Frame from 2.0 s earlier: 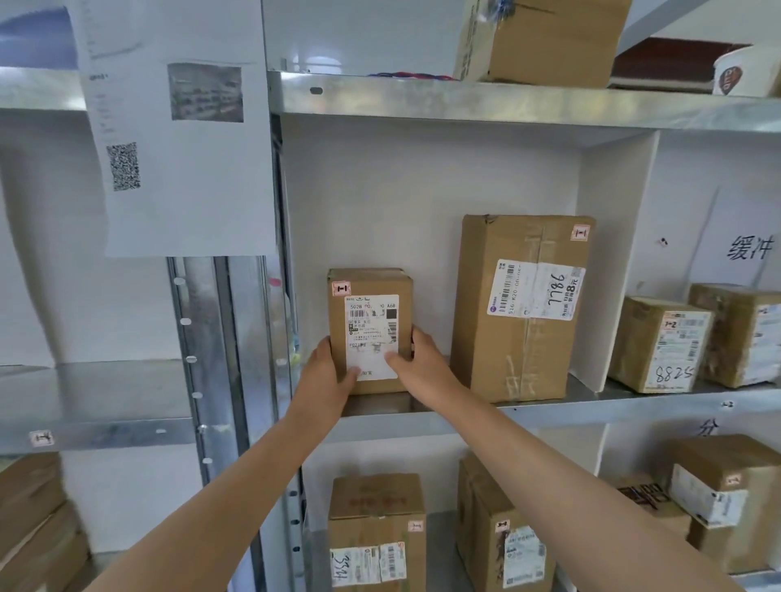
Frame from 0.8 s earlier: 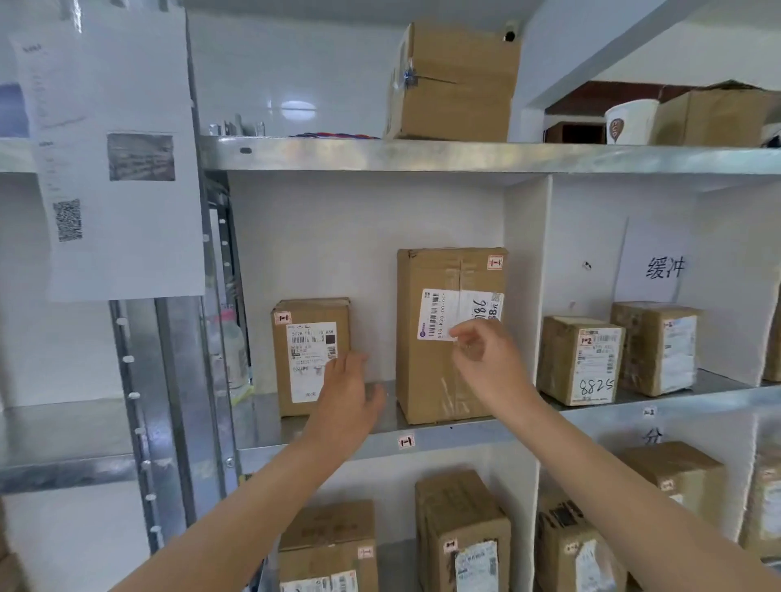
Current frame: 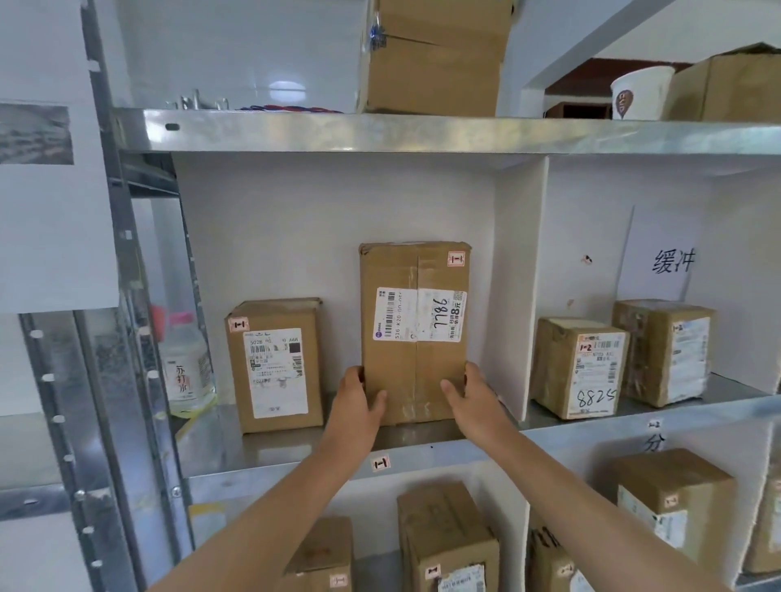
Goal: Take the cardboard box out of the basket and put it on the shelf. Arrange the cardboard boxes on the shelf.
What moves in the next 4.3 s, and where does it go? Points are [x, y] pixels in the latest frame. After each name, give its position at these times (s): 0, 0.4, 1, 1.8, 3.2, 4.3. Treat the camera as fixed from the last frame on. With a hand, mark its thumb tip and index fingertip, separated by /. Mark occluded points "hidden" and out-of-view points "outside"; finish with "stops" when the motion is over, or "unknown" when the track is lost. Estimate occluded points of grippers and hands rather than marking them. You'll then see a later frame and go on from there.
small cardboard box marked 8825: [580, 369] [580, 369] [580, 369] [580, 369] [560, 360] [570, 348]
left hand: [383, 386]/[369, 369] [383, 383]/[369, 364] [391, 414]/[376, 392] [627, 453]/[601, 397] [575, 383]/[556, 368] [569, 343]/[542, 318]
right hand: [444, 377]/[455, 364] [445, 372]/[449, 360] [480, 426]/[477, 380] [668, 447]/[655, 396] [599, 388]/[586, 357] [601, 340]/[620, 283]

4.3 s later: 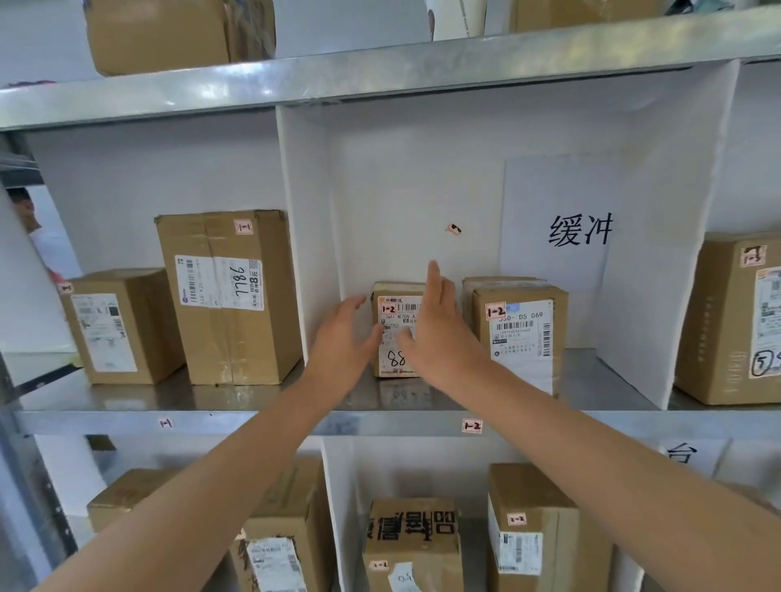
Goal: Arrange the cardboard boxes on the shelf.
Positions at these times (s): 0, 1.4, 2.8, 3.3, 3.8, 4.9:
cardboard box with white tape marked 5082: [736, 320] [736, 320] [736, 320] [736, 320] [757, 317] [688, 311]
left hand: [379, 323]/[362, 294] [493, 352]/[480, 334] [519, 440]/[488, 378] [624, 457]/[576, 387] outside/[748, 351] [704, 338]/[676, 337]
right hand: [400, 322]/[434, 256] [517, 351]/[526, 338] [606, 449]/[626, 417] [695, 454]/[697, 388] outside outside

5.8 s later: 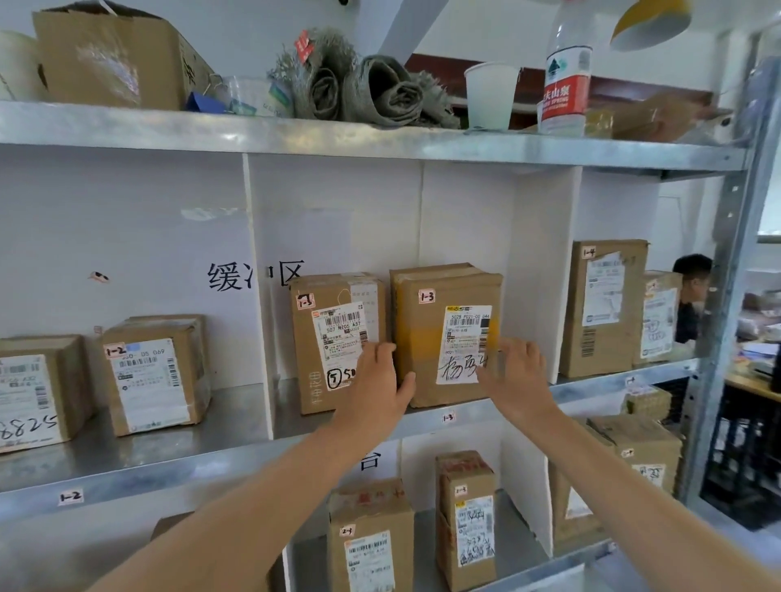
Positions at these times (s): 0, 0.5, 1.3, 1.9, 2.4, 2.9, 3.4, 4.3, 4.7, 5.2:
tall flat cardboard box with torn label: [604, 308] [604, 308] [604, 308] [604, 308] [604, 308] [604, 308] [583, 303] [587, 303] [579, 302] [579, 302]
small narrow cardboard box marked 5082: [655, 317] [655, 317] [655, 317] [655, 317] [655, 317] [655, 317] [655, 317] [655, 317] [658, 315] [638, 311]
left hand: [412, 366]/[394, 341] [426, 360]/[406, 341] [430, 351]/[417, 347] [501, 374]/[481, 358] [581, 395]/[561, 361] [622, 367]/[596, 328] [582, 345]/[556, 316] [633, 333]/[616, 305] [660, 340]/[639, 322] [630, 333]/[614, 326]
right hand: [478, 366]/[494, 349] [475, 353]/[475, 345] [484, 354]/[479, 348] [527, 384]/[528, 347] [611, 391]/[613, 357] [635, 361]/[636, 329] [603, 348]/[612, 315] [669, 335]/[663, 315] [673, 341]/[678, 311] [647, 328]/[642, 320]

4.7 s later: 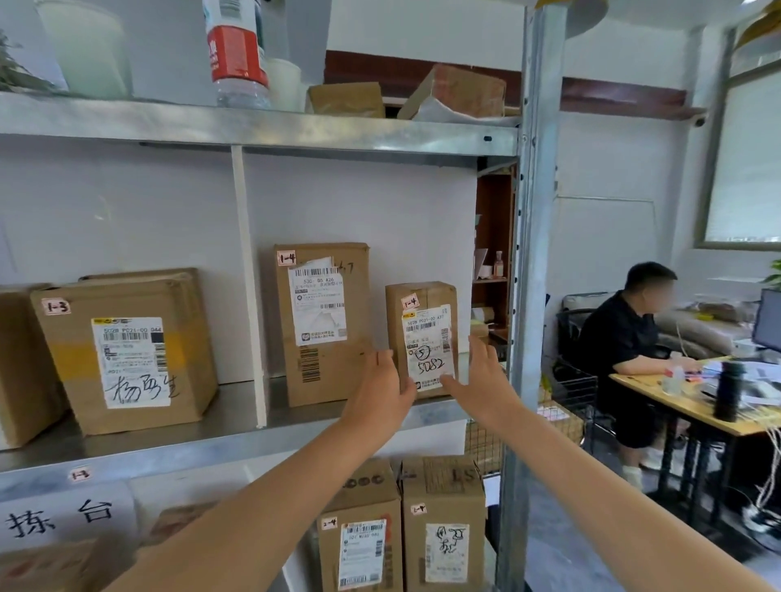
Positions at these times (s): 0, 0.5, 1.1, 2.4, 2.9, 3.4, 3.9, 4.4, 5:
small narrow cardboard box marked 5082: [422, 339] [421, 332] [418, 323] [329, 362] hidden hidden hidden hidden hidden
left hand: [413, 373]/[399, 348] [412, 360]/[403, 351] [413, 361]/[402, 347] outside unknown
right hand: [439, 374]/[464, 334] [436, 354]/[444, 343] [433, 358]/[436, 349] outside/[25, 529] unknown

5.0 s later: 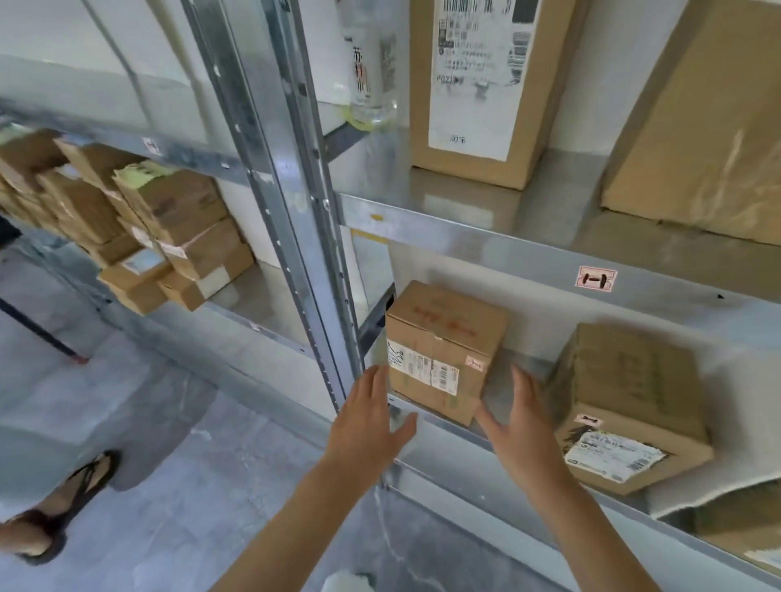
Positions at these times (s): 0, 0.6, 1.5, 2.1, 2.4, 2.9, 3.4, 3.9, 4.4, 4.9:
cardboard box with red print and wide label: [444, 352] [447, 350] [456, 334] [440, 328] stops
narrow cardboard box with black-edged label: [628, 406] [628, 406] [628, 406] [628, 406] [616, 416] [601, 392] [602, 389] [605, 394] stops
cardboard box with bold black characters: [744, 527] [744, 527] [744, 527] [744, 527] [744, 527] [744, 527] [744, 527] [744, 527] [744, 527] outside
left hand: [420, 406]/[390, 355] [416, 363]/[406, 334] [412, 355]/[402, 323] [476, 413]/[478, 386] [557, 468]/[547, 416] [571, 424]/[562, 389] [543, 429]/[524, 399] [583, 489]/[582, 445] outside/[745, 531] outside
right hand: [473, 400]/[510, 363] [449, 389]/[480, 366] [464, 383]/[484, 366] [622, 442]/[656, 407] [640, 480]/[705, 448] [613, 441]/[641, 429] [607, 468]/[635, 433] [647, 533]/[690, 492] outside outside

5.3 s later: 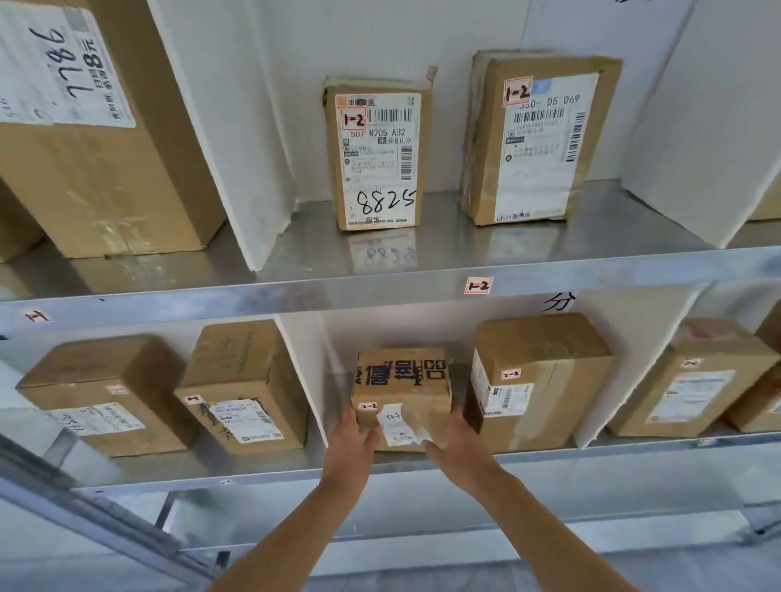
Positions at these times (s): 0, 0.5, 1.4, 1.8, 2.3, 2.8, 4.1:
cardboard box with bold black characters: [402, 398] [390, 375] stops
taped cardboard box with corner label: [537, 382] [537, 382] [537, 382] [537, 382] [537, 382] [509, 359] [557, 386]
left hand: [381, 422]/[369, 394] [370, 403]/[355, 382] [412, 439]/[398, 406] [461, 442]/[439, 405] [516, 423]/[491, 379] [494, 384]/[461, 357] [660, 460]/[620, 407]
right hand: [421, 437]/[440, 396] [417, 402]/[427, 375] [490, 479]/[513, 443] [558, 466]/[588, 424] [562, 412]/[588, 376] [523, 379]/[540, 350] [769, 478]/[778, 424]

